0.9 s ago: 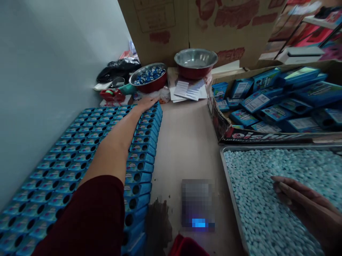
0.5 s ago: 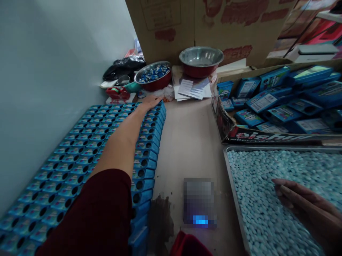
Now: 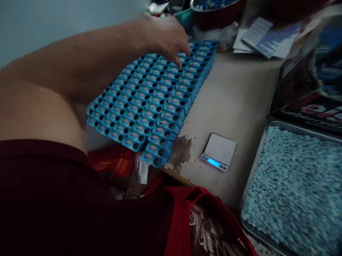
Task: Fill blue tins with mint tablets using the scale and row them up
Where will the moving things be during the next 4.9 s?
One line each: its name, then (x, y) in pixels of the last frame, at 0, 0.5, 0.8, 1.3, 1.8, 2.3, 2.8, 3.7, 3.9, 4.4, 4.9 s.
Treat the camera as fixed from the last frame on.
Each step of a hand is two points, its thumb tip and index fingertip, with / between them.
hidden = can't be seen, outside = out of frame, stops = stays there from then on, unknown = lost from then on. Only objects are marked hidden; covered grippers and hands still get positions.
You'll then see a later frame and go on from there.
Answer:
small silver digital scale: (219, 151) (219, 151) (219, 151) (219, 151) (219, 151) (220, 153) (228, 128) (263, 81) (259, 79) stops
left hand: (184, 65)/(179, 54) (147, 175)/(156, 176) (169, 188)/(173, 191) (154, 182)/(161, 182) (177, 182)/(185, 185) (210, 169)/(232, 142) (221, 140)/(240, 115) (254, 96)/(270, 62) (233, 133)/(245, 114) (204, 183)/(203, 168) (206, 189)/(205, 159)

